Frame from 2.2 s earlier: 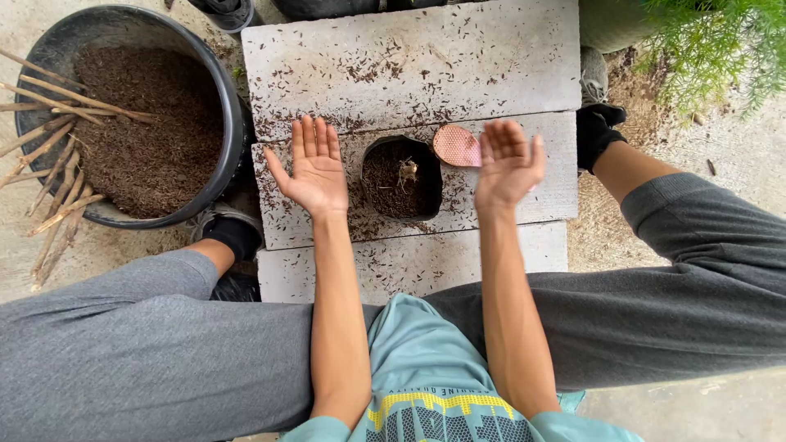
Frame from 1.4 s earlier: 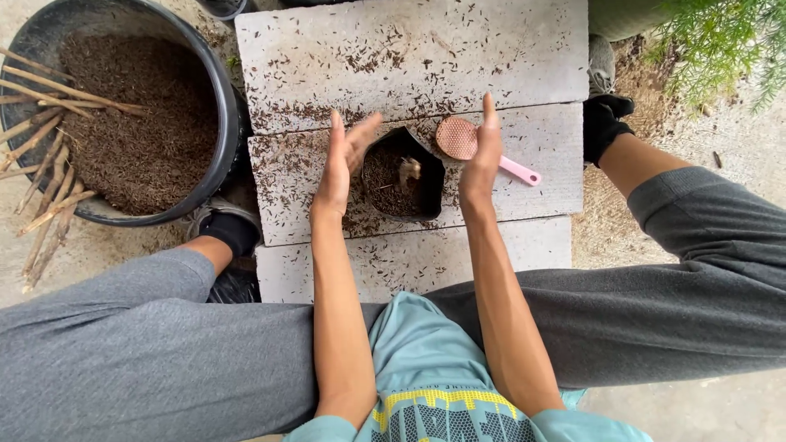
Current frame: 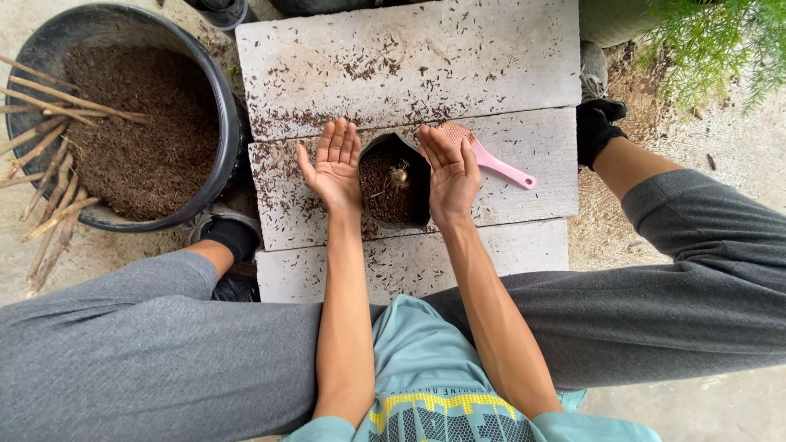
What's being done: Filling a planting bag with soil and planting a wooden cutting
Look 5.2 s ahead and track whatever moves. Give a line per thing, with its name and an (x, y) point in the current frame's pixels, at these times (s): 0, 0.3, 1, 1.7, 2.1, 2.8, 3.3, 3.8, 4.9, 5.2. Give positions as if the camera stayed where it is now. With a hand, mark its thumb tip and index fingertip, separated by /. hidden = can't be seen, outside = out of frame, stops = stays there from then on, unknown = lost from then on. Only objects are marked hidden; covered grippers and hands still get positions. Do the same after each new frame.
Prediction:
black planting bag with soil and cutting: (394, 182) (394, 182) (483, 101) (547, 54) (549, 44) stops
large crinkled black plastic bag: (235, 287) (235, 287) (235, 287) (235, 287) (235, 287) (235, 287) (235, 287) (235, 287) (184, 351) (178, 361)
left hand: (298, 149)/(329, 125) (362, 133)/(359, 143) (444, 80)/(425, 118) outside/(537, 13) (492, 17)/(456, 34) (185, 208)/(164, 220) (103, 247)/(101, 264) (84, 358)/(83, 356) (77, 429)/(81, 431) (214, 349)/(208, 357)
right hand: (469, 141)/(433, 129) (432, 175)/(446, 188) (523, 109)/(514, 123) (572, 94)/(559, 98) (577, 94)/(563, 123) (235, 162)/(257, 185) (182, 203)/(195, 207) (93, 261)/(90, 269) (182, 311)/(193, 305) (181, 314)/(194, 296)

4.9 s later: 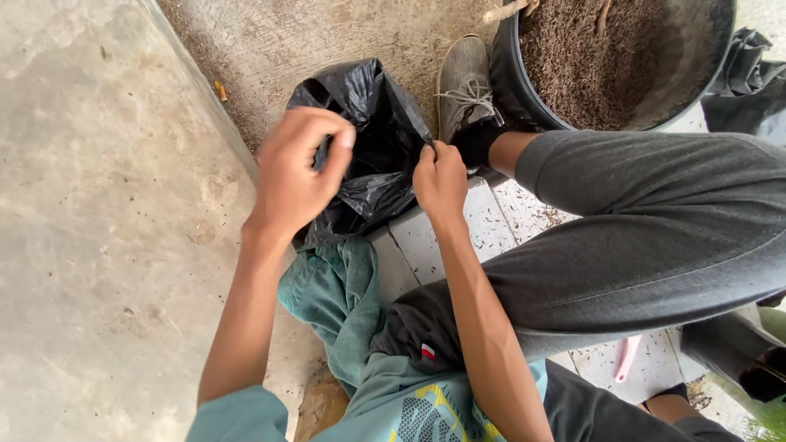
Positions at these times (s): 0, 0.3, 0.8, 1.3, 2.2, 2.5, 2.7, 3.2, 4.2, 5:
small black planting bag: hidden hidden (379, 152) (407, 195) outside outside outside outside outside (747, 298)
large crinkled black plastic bag: (362, 150) (352, 149) (353, 168) (511, 247) stops
left hand: (353, 133)/(352, 139) (369, 176)/(357, 172) (356, 156)/(348, 154) (318, 170)/(347, 168) outside outside outside outside outside (707, 256)/(747, 248)
right hand: (434, 148)/(426, 148) (435, 151)/(436, 145) (429, 155)/(428, 145) (529, 187)/(500, 136) outside outside outside outside outside (769, 323)/(758, 310)

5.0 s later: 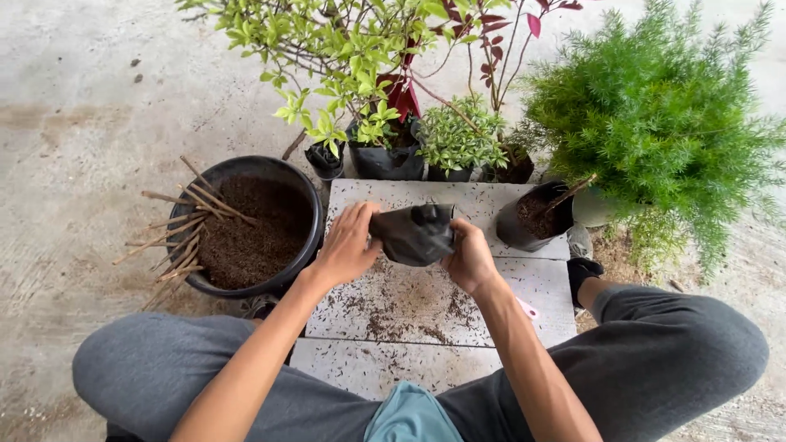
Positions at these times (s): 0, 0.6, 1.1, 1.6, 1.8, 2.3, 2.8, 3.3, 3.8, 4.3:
small black planting bag: (414, 235) (376, 315) (376, 315) (378, 297) (330, 280) (276, 233) (276, 233) (258, 236) (239, 249) (228, 244)
pink plastic scoop: (526, 308) (486, 286) (469, 275) (423, 229) (395, 209) (263, 178) (237, 178) (265, 189) (284, 212) (274, 215)
left hand: (378, 244)/(382, 221) (339, 286)/(361, 252) (330, 331)/(367, 274) (340, 304)/(358, 277) (286, 286)/(295, 264) (241, 270)/(231, 218) (270, 267)/(274, 213) (263, 258)/(242, 217) (216, 272)/(203, 229) (208, 264)/(189, 227)
right hand: (449, 224)/(438, 226) (488, 303)/(506, 288) (476, 294)/(481, 285) (432, 243)/(436, 247) (405, 221)/(407, 222) (282, 179)/(294, 181) (269, 176)/(246, 171) (290, 184)/(305, 189) (284, 217)/(315, 209) (273, 213)/(289, 225)

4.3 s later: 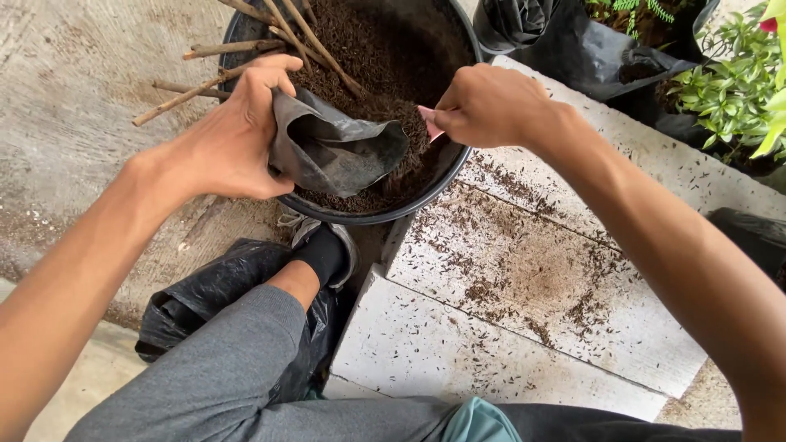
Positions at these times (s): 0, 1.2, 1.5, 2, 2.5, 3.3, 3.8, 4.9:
small black planting bag: (334, 145) (331, 103) (350, 111) (366, 114) (477, 248) (517, 258) stops
pink plastic scoop: (425, 122) (412, 117) (395, 123) (385, 119) (513, 253) (439, 131) (367, 86) (396, 133)
left hand: (302, 179)/(282, 106) (326, 160)/(286, 75) (338, 170)/(307, 67) (385, 165)/(374, 125) (478, 293)/(495, 215) (356, 235)/(351, 237) (348, 215)/(363, 220) (399, 342)/(406, 313)
right hand: (420, 113)/(434, 139) (408, 110)/(407, 133) (386, 114)/(390, 149) (438, 123)/(451, 140) (539, 288)/(543, 289) (500, 127)/(504, 153) (394, 91)/(418, 103) (391, 126)/(419, 153)

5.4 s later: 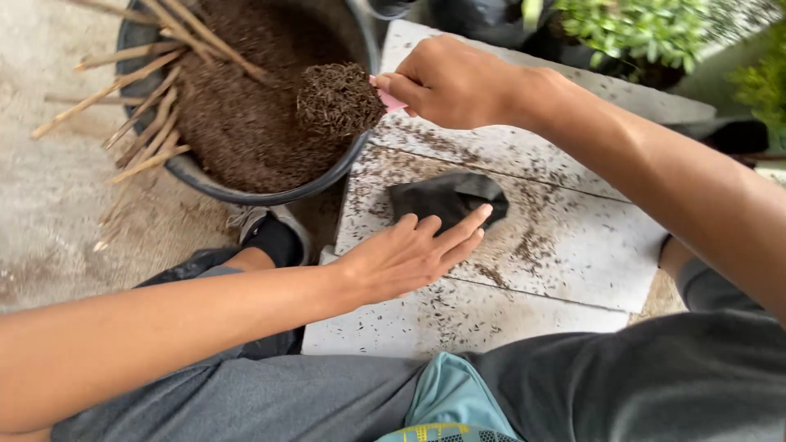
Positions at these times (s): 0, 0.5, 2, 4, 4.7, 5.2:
small black planting bag: (450, 201) (446, 220) (423, 222) (482, 212) stops
pink plastic scoop: (372, 98) (547, 167) (447, 202) hidden (319, 104) (294, 120)
left hand: (426, 242)/(481, 231) (411, 291)/(428, 256) (368, 260)/(379, 259) (294, 233)/(328, 215) (303, 231)/(327, 211) (304, 232)/(328, 210)
right hand: (373, 79)/(419, 115) (555, 157)/(601, 192) (485, 204)/(487, 215) unknown

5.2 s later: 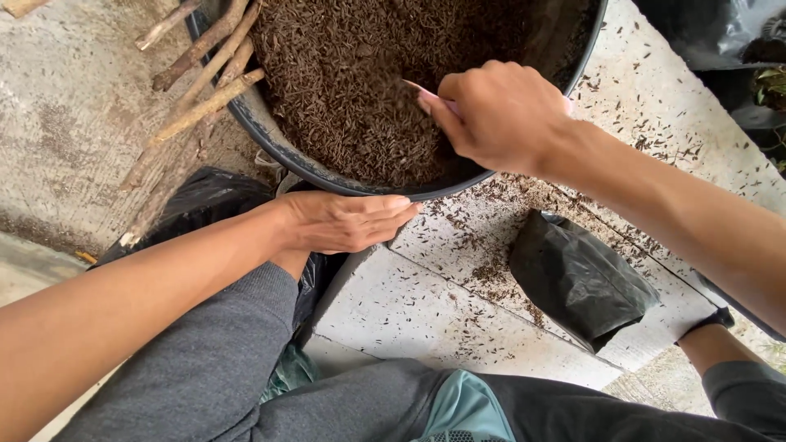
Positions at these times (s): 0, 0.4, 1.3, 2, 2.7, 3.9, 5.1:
small black planting bag: (580, 279) (580, 279) (580, 279) (563, 277) (560, 280) (541, 283) (554, 298)
pink plastic scoop: (426, 97) (441, 89) (781, 343) (692, 362) (657, 344) (613, 352) (440, 191)
left hand: (375, 233)/(411, 215) (371, 235)/(405, 218) (549, 368)/(597, 360) (540, 361)/(558, 327) (520, 363)/(542, 320) (487, 360)/(498, 319) (486, 385)/(476, 349)
right hand: (422, 104)/(466, 134) (445, 94)/(474, 125) outside/(766, 350) (697, 351)/(705, 373) (663, 334)/(683, 357) (652, 366)/(645, 367) (518, 257)/(523, 191)

